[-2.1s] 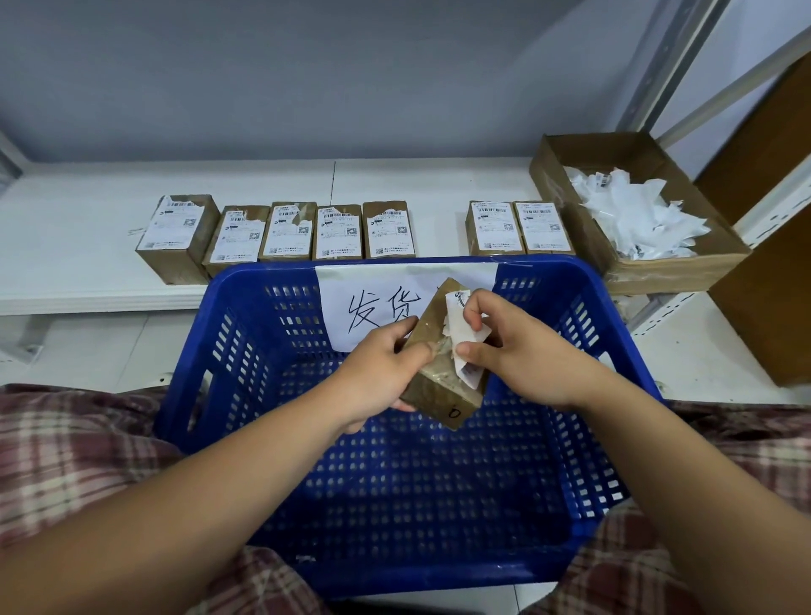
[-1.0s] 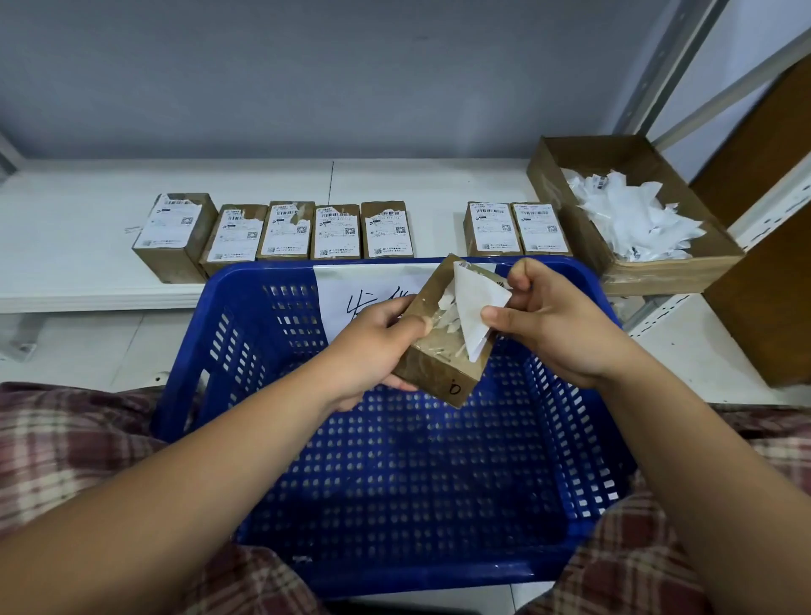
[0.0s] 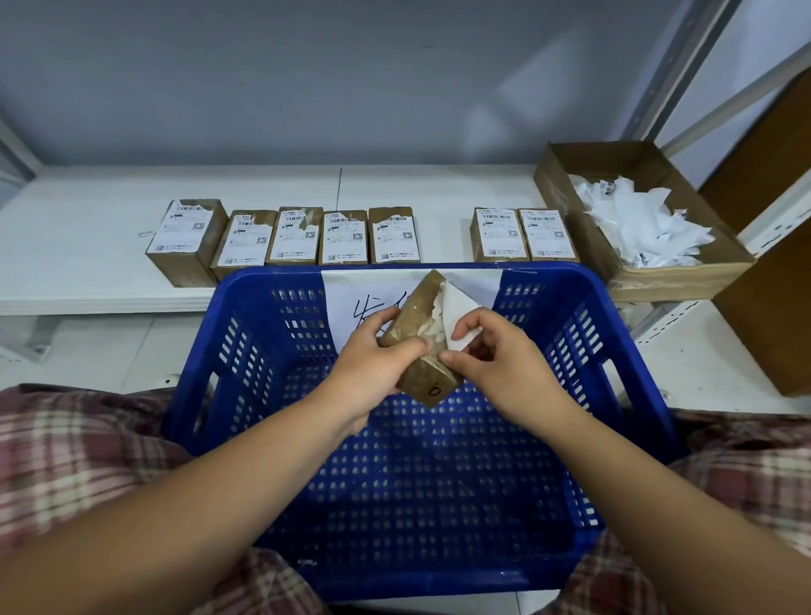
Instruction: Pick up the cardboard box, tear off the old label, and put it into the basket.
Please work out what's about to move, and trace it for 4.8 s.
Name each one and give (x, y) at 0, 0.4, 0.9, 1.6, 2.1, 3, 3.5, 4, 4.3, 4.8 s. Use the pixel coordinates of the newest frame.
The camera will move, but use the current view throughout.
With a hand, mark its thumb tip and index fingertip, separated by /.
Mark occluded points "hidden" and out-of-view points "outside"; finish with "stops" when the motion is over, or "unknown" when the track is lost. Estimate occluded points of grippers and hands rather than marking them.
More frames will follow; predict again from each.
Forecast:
small taped cardboard box: (424, 339) (437, 329) (444, 315) (455, 321) (434, 347) (439, 340) (445, 341) (442, 342) (423, 349) (401, 315)
old torn white label: (459, 313) (465, 308) (473, 300) (496, 302) (456, 323) (465, 310) (484, 306) (497, 297) (554, 267) (579, 248)
left hand: (430, 337)/(408, 305) (435, 332)/(417, 297) (434, 331)/(422, 286) (437, 343)/(438, 289) (453, 336)/(418, 322) (449, 334)/(435, 322) (447, 333)/(437, 327) (456, 334)/(432, 325) (421, 345)/(411, 333) (395, 311)/(396, 316)
right hand: (438, 353)/(452, 340) (456, 341)/(464, 331) (477, 331)/(475, 322) (509, 328)/(510, 321) (469, 346)/(472, 344) (466, 326)/(489, 321) (480, 310)/(502, 307) (501, 298)/(522, 295) (573, 258)/(593, 260) (608, 244)/(602, 266)

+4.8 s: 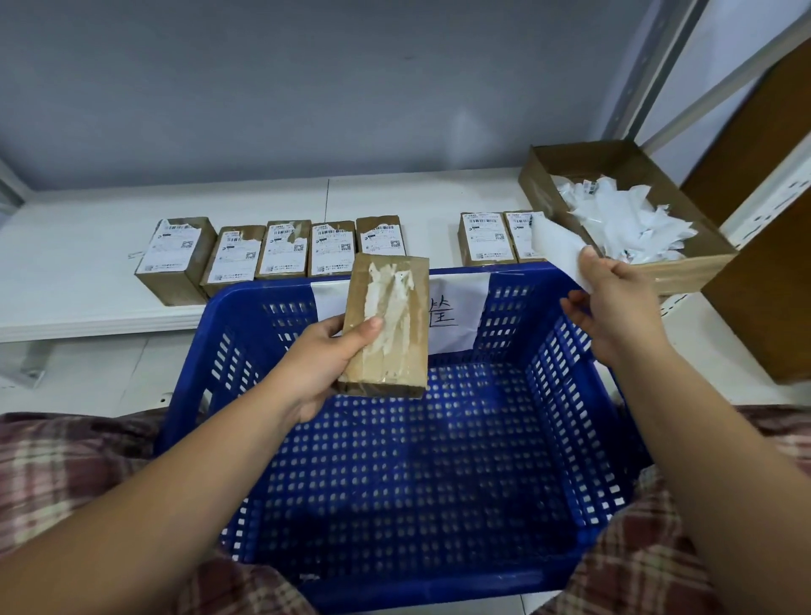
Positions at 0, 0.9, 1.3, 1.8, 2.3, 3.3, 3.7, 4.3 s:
small taped cardboard box: (388, 323) (394, 322) (401, 323) (410, 328) (482, 277) (520, 280) (512, 279) (438, 260)
old torn white label: (560, 249) (509, 297) (519, 305) (523, 295) (592, 225) (619, 238) (623, 227) (623, 227)
left hand: (381, 320)/(384, 325) (379, 308)/(392, 326) (384, 307)/(396, 326) (398, 311)/(407, 327) (469, 259)/(479, 278) (507, 264)/(517, 281) (499, 262)/(508, 280) (433, 236)/(432, 258)
right hand: (588, 243)/(583, 266) (526, 299)/(528, 293) (533, 305)/(535, 273) (533, 297)/(525, 278) (611, 226)/(602, 227) (577, 263)/(595, 255) (578, 251)/(608, 239) (462, 247)/(451, 253)

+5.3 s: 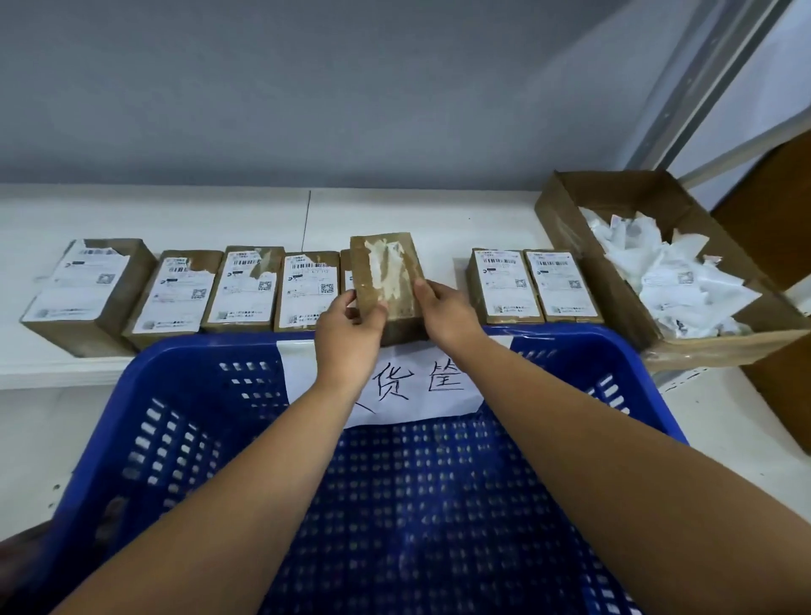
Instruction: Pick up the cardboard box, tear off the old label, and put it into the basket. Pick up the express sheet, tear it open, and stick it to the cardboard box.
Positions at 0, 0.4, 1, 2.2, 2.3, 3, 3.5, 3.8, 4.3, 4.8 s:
small taped cardboard box: (389, 285) (373, 283) (370, 291) stops
new printed express shipping label: hidden hidden outside outside outside outside outside outside (422, 415) (451, 515)
left hand: (380, 303)/(377, 294) (340, 289)/(322, 288) (314, 173)/(318, 211) outside outside outside outside outside (393, 422)/(421, 400) (374, 441)/(394, 432)
right hand: (419, 272)/(415, 279) (418, 262)/(428, 273) (434, 211)/(422, 182) outside outside outside outside (443, 129)/(417, 104) (508, 336)/(510, 303) (480, 420)/(462, 438)

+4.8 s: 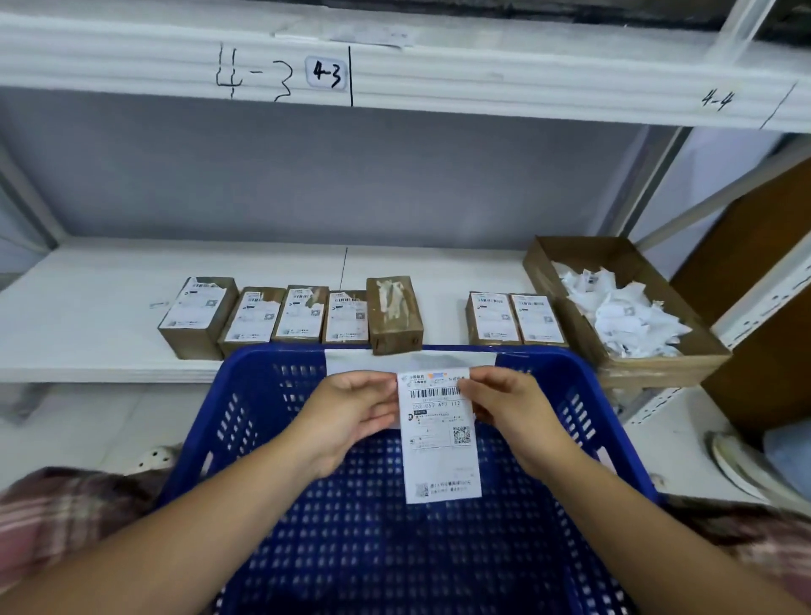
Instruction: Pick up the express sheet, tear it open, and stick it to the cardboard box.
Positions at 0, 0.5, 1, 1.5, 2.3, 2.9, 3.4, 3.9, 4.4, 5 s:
new printed express shipping label: (438, 434) (437, 445) (442, 447) (447, 450) (398, 450) (370, 378) (327, 387) (411, 421) (397, 415) (408, 320)
white label backing paper: hidden hidden hidden hidden hidden (421, 392) (430, 384) (450, 403) (435, 397) (451, 395)
left hand: (395, 385)/(406, 384) (390, 379)/(408, 389) (392, 391)/(408, 400) (396, 399)/(411, 404) (419, 412)/(431, 415) (350, 386)/(363, 379) (287, 367)/(296, 350) (441, 419)/(429, 374) (412, 393)/(414, 396) (425, 333)/(411, 327)
right hand: (458, 380)/(446, 388) (450, 391)/(440, 394) (455, 395)/(444, 398) (454, 394)/(442, 396) (419, 412)/(416, 415) (457, 403)/(447, 409) (489, 385)/(477, 388) (464, 399)/(458, 395) (438, 398)/(414, 410) (458, 399)/(461, 373)

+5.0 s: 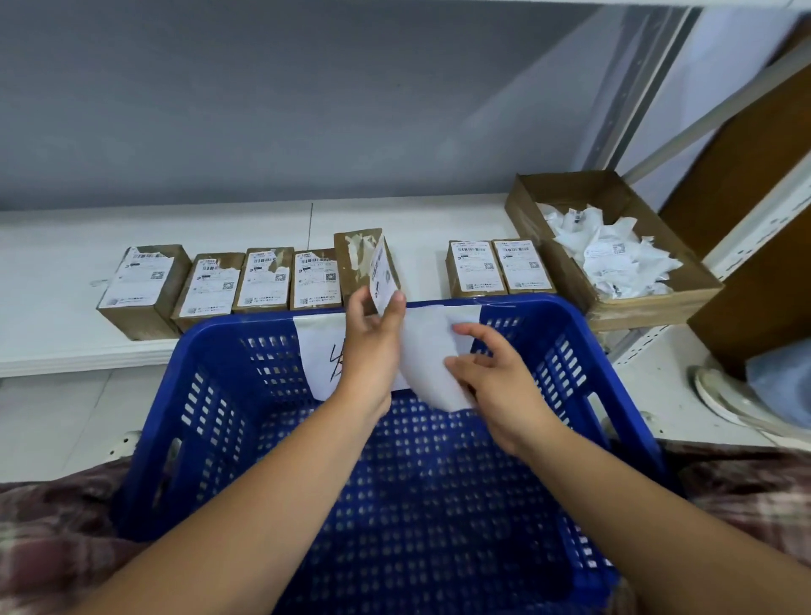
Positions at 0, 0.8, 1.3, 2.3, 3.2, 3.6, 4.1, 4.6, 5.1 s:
small taped cardboard box: (362, 264) (362, 264) (362, 264) (362, 264) (366, 270) (378, 279) (401, 355) (411, 353) (414, 365)
new printed express shipping label: (381, 275) (476, 289) (474, 300) (431, 256) (391, 250) (415, 263) (435, 327) (444, 334) (427, 364)
white label backing paper: (435, 355) (610, 256) (611, 262) hidden hidden hidden hidden hidden hidden
left hand: (401, 287)/(385, 283) (452, 281)/(459, 275) (451, 292)/(455, 286) (404, 252)/(408, 241) (356, 264)/(368, 271) (381, 297)/(352, 260) (398, 391)/(351, 281) (403, 377)/(359, 289) (376, 332)/(358, 296)
right hand: (443, 358)/(444, 330) (580, 282)/(594, 272) (578, 282)/(598, 293) (444, 248)/(442, 255) (404, 261)/(394, 257) (423, 270)/(414, 274) (457, 331)/(436, 333) (467, 336)/(445, 333) (452, 356)/(437, 362)

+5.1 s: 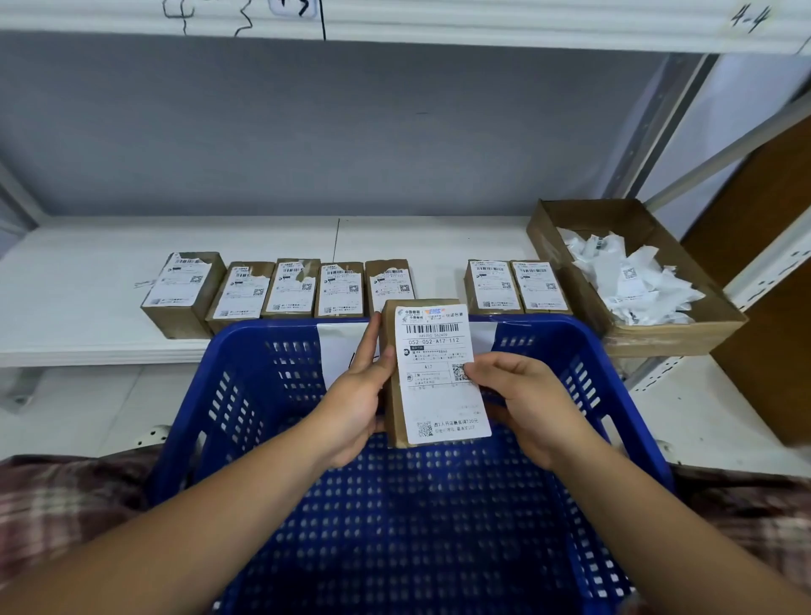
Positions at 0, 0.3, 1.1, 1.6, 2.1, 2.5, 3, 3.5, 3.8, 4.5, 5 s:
small taped cardboard box: (428, 373) (428, 377) (432, 381) (434, 382) (428, 382) (424, 378) (422, 380) (412, 398) (408, 401) (409, 423) (445, 386)
new printed express shipping label: (441, 373) (440, 375) (442, 376) (441, 378) (433, 372) (426, 366) (425, 377) (412, 398) (409, 400) (409, 421) (445, 384)
left hand: (394, 341)/(379, 306) (395, 347)/(383, 309) (399, 345)/(388, 311) (429, 386)/(392, 315) (424, 384)/(388, 324) (420, 377)/(386, 325) (420, 393)/(392, 325) (410, 362)/(407, 359) (402, 352)/(406, 361) (387, 337)/(416, 370) (438, 418)/(433, 383)
right hand: (465, 367)/(451, 372) (463, 368)/(449, 373) (465, 371)/(453, 375) (465, 370)/(455, 372) (449, 378)/(463, 327) (436, 390)/(455, 330) (434, 396)/(418, 378) (422, 412)/(414, 352) (418, 408)/(412, 354) (416, 415)/(416, 344) (457, 374)/(483, 310)

